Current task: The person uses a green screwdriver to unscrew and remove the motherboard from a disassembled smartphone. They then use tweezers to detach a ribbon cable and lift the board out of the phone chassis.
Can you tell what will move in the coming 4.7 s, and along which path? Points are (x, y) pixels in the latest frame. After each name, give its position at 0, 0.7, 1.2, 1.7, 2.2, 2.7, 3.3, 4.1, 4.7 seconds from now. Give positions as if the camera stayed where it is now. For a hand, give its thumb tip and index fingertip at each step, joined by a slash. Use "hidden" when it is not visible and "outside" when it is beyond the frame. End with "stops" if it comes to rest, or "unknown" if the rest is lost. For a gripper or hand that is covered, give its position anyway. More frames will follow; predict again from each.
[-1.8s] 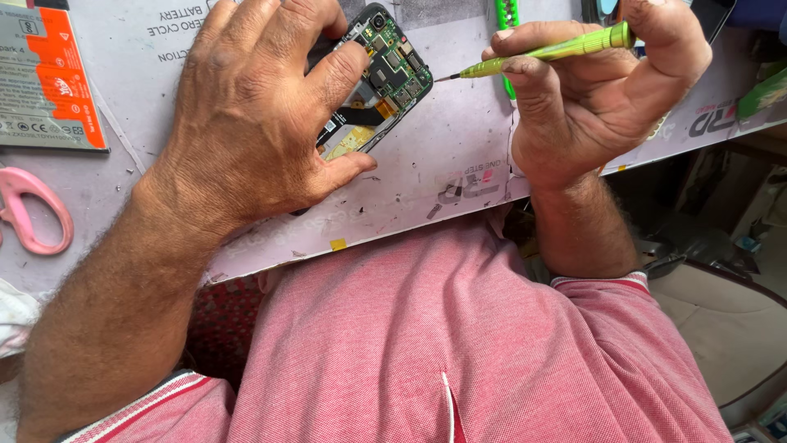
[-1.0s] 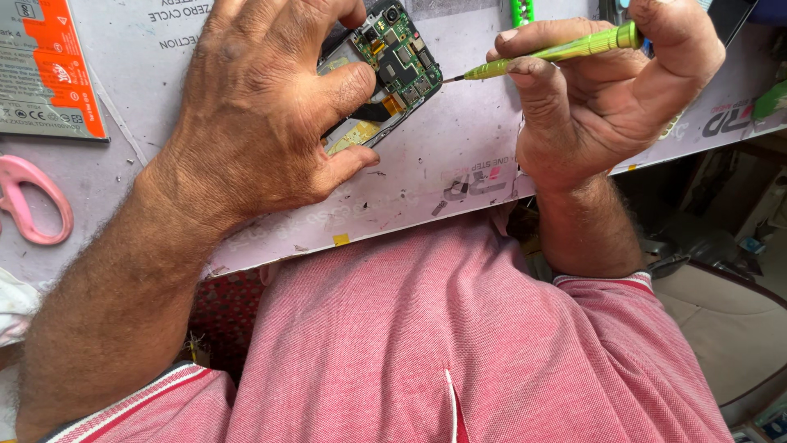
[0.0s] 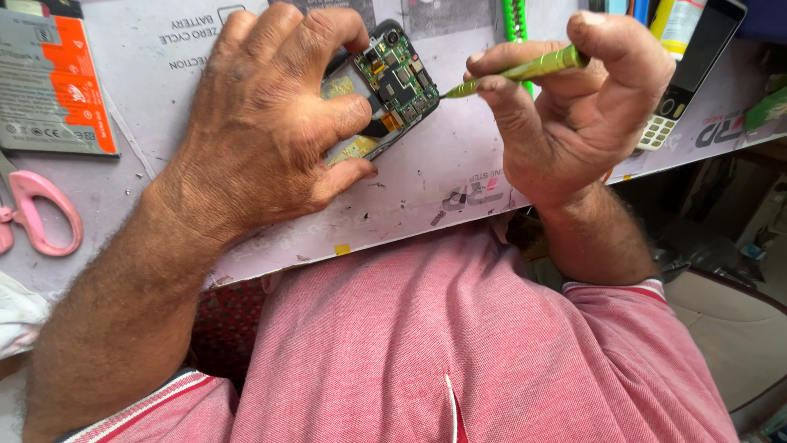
opened smartphone with exposed circuit board: (359, 123) (384, 188) (375, 125) (371, 124) (377, 122) (374, 117) (375, 123) (370, 126) (372, 130)
yellow-green precision screwdriver: (516, 75) (470, 126) (511, 22) (519, 7) (518, 0) outside (512, 4) (528, 13) (481, 103)
left hand: (368, 178)/(358, 121) (391, 227)/(396, 186) (375, 168)/(369, 132) (364, 178)/(369, 127) (375, 179)/(379, 130) (374, 173)/(369, 122) (371, 172)/(371, 99) (365, 173)/(384, 71) (371, 174)/(387, 74)
right hand: (494, 85)/(597, 28) (452, 133)/(497, 88) (481, 40)/outside (488, 17)/outside (489, 15)/outside (492, 16)/outside (496, 17)/outside (513, 16)/outside (454, 124)/(448, 49)

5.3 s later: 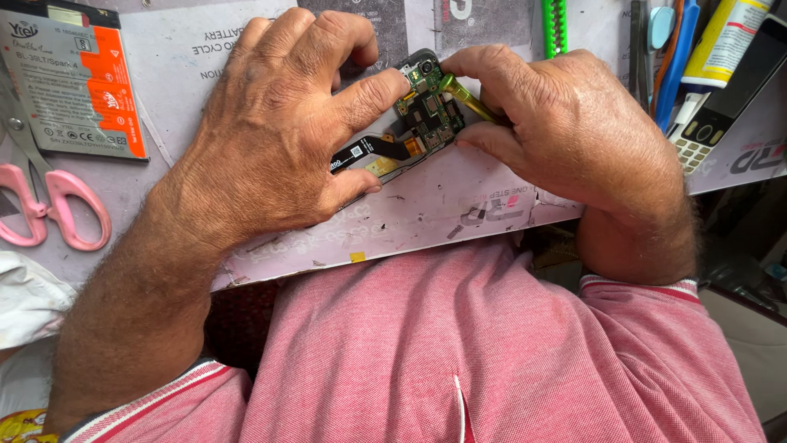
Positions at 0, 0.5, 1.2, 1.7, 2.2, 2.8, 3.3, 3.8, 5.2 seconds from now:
yellow-green precision screwdriver: (489, 114) (484, 113) (506, 58) (543, 89) (548, 76) (559, 57) (558, 56) (551, 50) (542, 58)
left hand: (379, 180)/(398, 86) (383, 179)/(394, 85) (385, 178)/(377, 50) (381, 161)/(352, 80) (365, 116)/(353, 84) (362, 108)/(356, 76) (366, 115)/(364, 73) stops
right hand: (463, 142)/(457, 66) (458, 136)/(453, 65) (469, 89)/(508, 15) (516, 105)/(562, 62) (528, 87)/outside (531, 69)/outside (534, 64)/outside (523, 56)/outside (519, 67)/(611, 22)

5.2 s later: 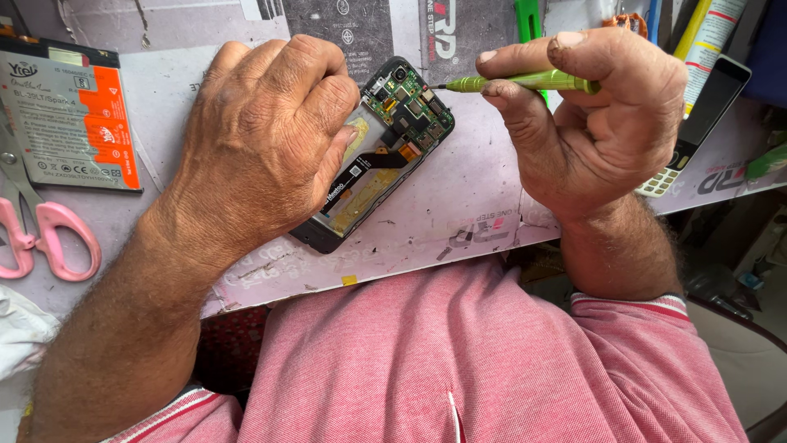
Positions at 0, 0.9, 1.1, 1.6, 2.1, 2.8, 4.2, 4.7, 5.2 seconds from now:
opened smartphone with exposed circuit board: (369, 155) (364, 159) (365, 161) (363, 159) (365, 158) (356, 163) (356, 113) (354, 94) (350, 88)
yellow-green precision screwdriver: (519, 82) (489, 108) (489, 110) (506, 90) (583, 48) (451, 124) hidden hidden hidden
bright green utility knife: (530, 32) (530, 32) (530, 32) (530, 32) (530, 32) (534, 64) (519, 126) (528, 144) (518, 198)
left hand: (359, 135)/(356, 97) (359, 132)/(356, 98) (361, 135)/(358, 98) (361, 134)/(354, 97) (368, 139)/(348, 87) (377, 194)/(367, 96) (353, 165)/(401, 88) (383, 151)/(384, 52) (388, 156)/(392, 63)
right hand: (499, 91)/(578, 50) (470, 116)/(507, 77) (464, 110)/(509, 71) (493, 94)/(559, 43) (538, 55)/outside (526, 79)/(547, 43) (518, 153)/(513, 108) (532, 178)/(534, 106) (627, 340)/(508, 123)

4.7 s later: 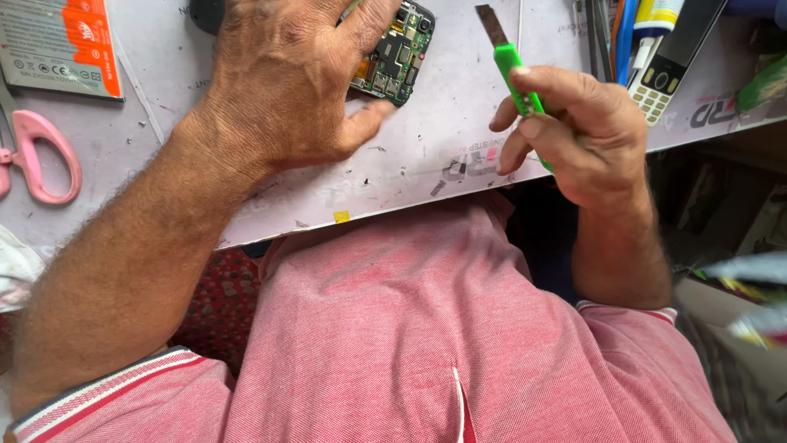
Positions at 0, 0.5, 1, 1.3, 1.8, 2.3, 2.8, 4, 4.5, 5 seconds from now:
opened smartphone with exposed circuit board: (354, 43) (351, 33) (344, 35) (341, 34) (342, 37) (340, 39) (338, 40) stops
bright green utility knife: (523, 96) (516, 134) (537, 109) (538, 86) (536, 84) (536, 80) (532, 83) (534, 75) (535, 74) (538, 69)
left hand: (380, 108)/outside (386, 109)/(394, 8) (372, 119)/(389, 20) (367, 115)/(392, 17) (366, 114)/(391, 19) (366, 116)/(390, 24) (368, 116)/(391, 22) (368, 120)/(385, 26) stops
right hand: (526, 129)/(528, 61) (622, 259)/(506, 65) (486, 99)/(482, 74) (471, 95)/(473, 70) (467, 93)/(470, 69) (469, 91)/(465, 71) (464, 93)/(464, 80) stops

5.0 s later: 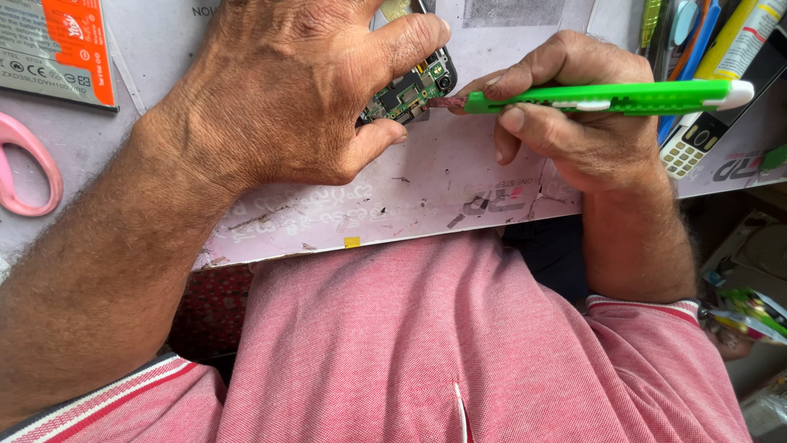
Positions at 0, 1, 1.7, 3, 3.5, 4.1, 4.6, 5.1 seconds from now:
bright green utility knife: (600, 98) (609, 76) (614, 93) (611, 90) (612, 92) (606, 96) stops
right hand: (509, 105)/(510, 95) (511, 98)/(510, 83) (525, 107)/(529, 92) (515, 106)/(522, 92) (517, 106)/(524, 93) (514, 111)/(523, 96) (510, 105)/(518, 93) (508, 107)/(518, 96)

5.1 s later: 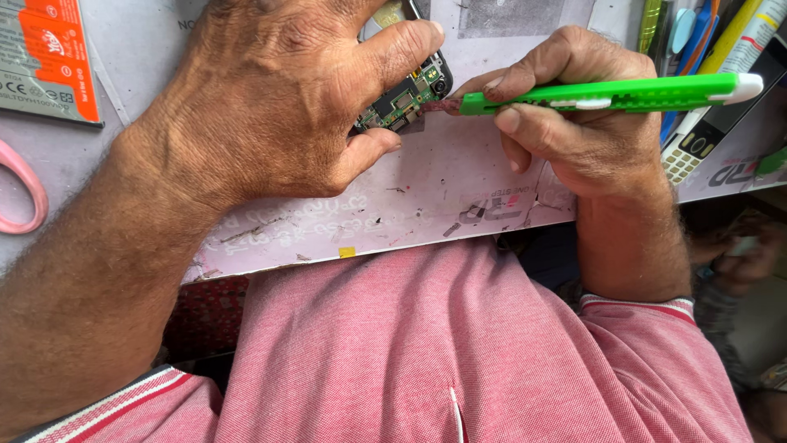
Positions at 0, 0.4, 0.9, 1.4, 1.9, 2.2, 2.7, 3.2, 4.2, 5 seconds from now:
left hand: (393, 139)/(428, 38) (395, 139)/(430, 38) (394, 139)/(429, 38) (389, 146)/(424, 43) (388, 148)/(427, 40) (392, 151)/(430, 48) (392, 153)/(431, 47) (390, 154)/(424, 52) (395, 149)/(434, 39) (396, 150)/(434, 41)

